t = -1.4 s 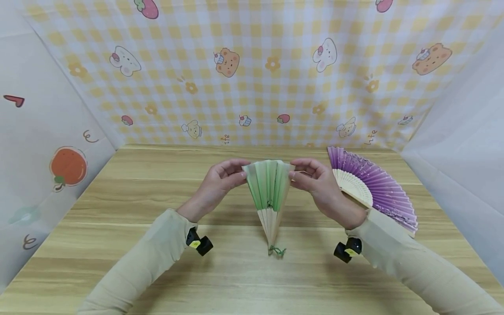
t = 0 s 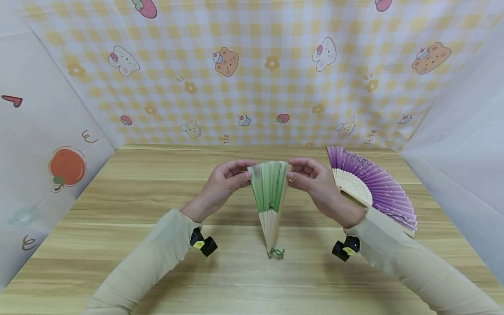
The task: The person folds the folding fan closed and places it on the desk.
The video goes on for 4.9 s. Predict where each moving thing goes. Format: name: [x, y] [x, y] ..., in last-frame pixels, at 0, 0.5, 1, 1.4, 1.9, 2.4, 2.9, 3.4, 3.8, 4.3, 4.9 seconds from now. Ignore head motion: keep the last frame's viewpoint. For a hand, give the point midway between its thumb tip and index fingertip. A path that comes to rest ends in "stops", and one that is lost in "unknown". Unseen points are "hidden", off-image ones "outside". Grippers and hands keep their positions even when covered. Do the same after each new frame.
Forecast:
green folding fan: [269, 199] [270, 199] [270, 200] [269, 201] [269, 202] [269, 202] [270, 204] [271, 205] [270, 206] [269, 206] [264, 208]
left hand: [250, 170] [251, 170] [252, 171] [252, 171] [254, 172] [257, 171] [260, 172] stops
right hand: [286, 170] [286, 170] [284, 170] [282, 171] [280, 172] [279, 173] [278, 173] [277, 174] [277, 175] [274, 177] [271, 175]

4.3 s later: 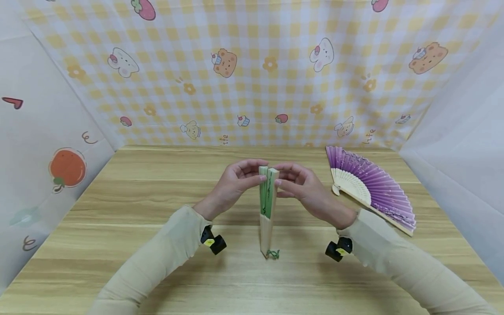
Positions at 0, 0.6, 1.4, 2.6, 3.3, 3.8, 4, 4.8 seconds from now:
green folding fan: [267, 206] [262, 207] [250, 207] [243, 206] stops
left hand: [263, 171] [262, 170] [247, 166] [238, 171] [237, 174] [237, 177] stops
right hand: [272, 176] [269, 174] [255, 167] [245, 171] [246, 174] [246, 176] stops

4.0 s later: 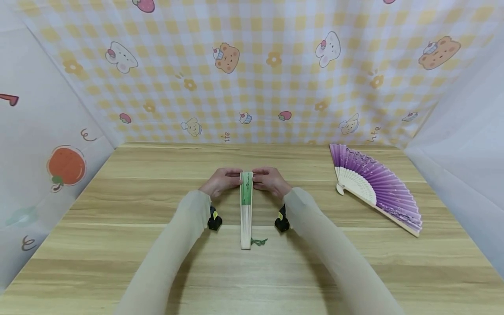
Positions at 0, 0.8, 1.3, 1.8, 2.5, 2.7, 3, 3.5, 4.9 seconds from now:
left hand: [239, 177] [238, 179] [238, 179] [239, 178] [239, 177] [241, 173] [256, 165] [298, 171] [339, 188]
right hand: [249, 176] [249, 177] [249, 178] [249, 179] [264, 186] [276, 188] [298, 188] [337, 186] [419, 213]

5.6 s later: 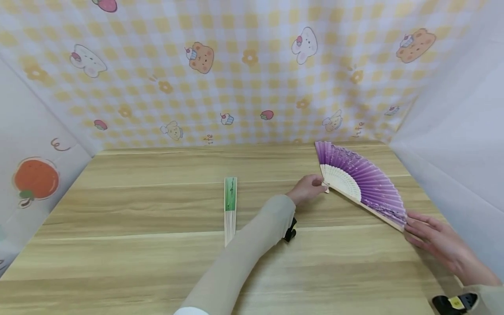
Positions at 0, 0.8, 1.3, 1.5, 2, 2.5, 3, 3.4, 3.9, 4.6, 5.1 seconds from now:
purple folding fan: [359, 181] [359, 183] [358, 185] [358, 184] [360, 188] [361, 191] [358, 193] [359, 195] [357, 196] [347, 197] [337, 198]
left hand: [325, 184] [324, 187] [323, 189] [323, 189] [323, 193] [324, 198] [322, 204] [321, 206] [318, 208] [310, 212] [302, 215]
right hand: [410, 219] [412, 223] [414, 225] [413, 225] [410, 229] [407, 231] [407, 232] [408, 233] [407, 233] [398, 233] [388, 232]

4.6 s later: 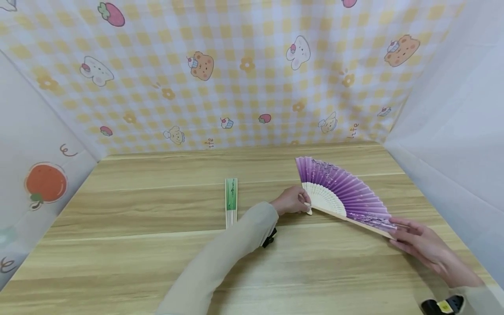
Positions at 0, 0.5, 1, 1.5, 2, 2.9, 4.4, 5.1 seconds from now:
purple folding fan: [342, 194] [332, 195] [320, 194] [312, 195] [310, 196] stops
left hand: [307, 210] [299, 212] [290, 216] [284, 220] [285, 224] [289, 231] [269, 183] [259, 178]
right hand: [391, 228] [382, 227] [371, 225] [363, 222] [364, 221] unknown

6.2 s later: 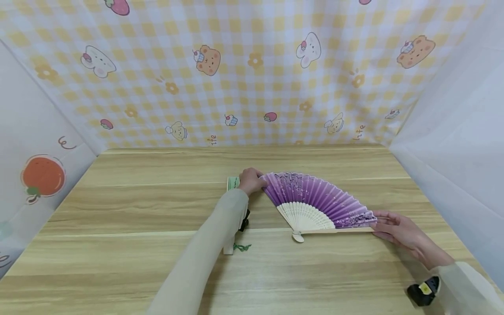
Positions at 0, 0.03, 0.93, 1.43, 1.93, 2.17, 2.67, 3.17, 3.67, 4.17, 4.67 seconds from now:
purple folding fan: [317, 203] [317, 203] [317, 204] [316, 206] [314, 207] [313, 207] [310, 205] [307, 202] [298, 193] [291, 187] [283, 183]
left hand: [263, 184] [263, 184] [263, 181] [261, 183] [257, 185] [256, 186] [251, 188] [246, 189] [235, 182] [225, 181] [216, 178]
right hand: [369, 222] [369, 222] [375, 222] [378, 222] [378, 222] [378, 221] [378, 217] [376, 209] [367, 199] [359, 190] [351, 185]

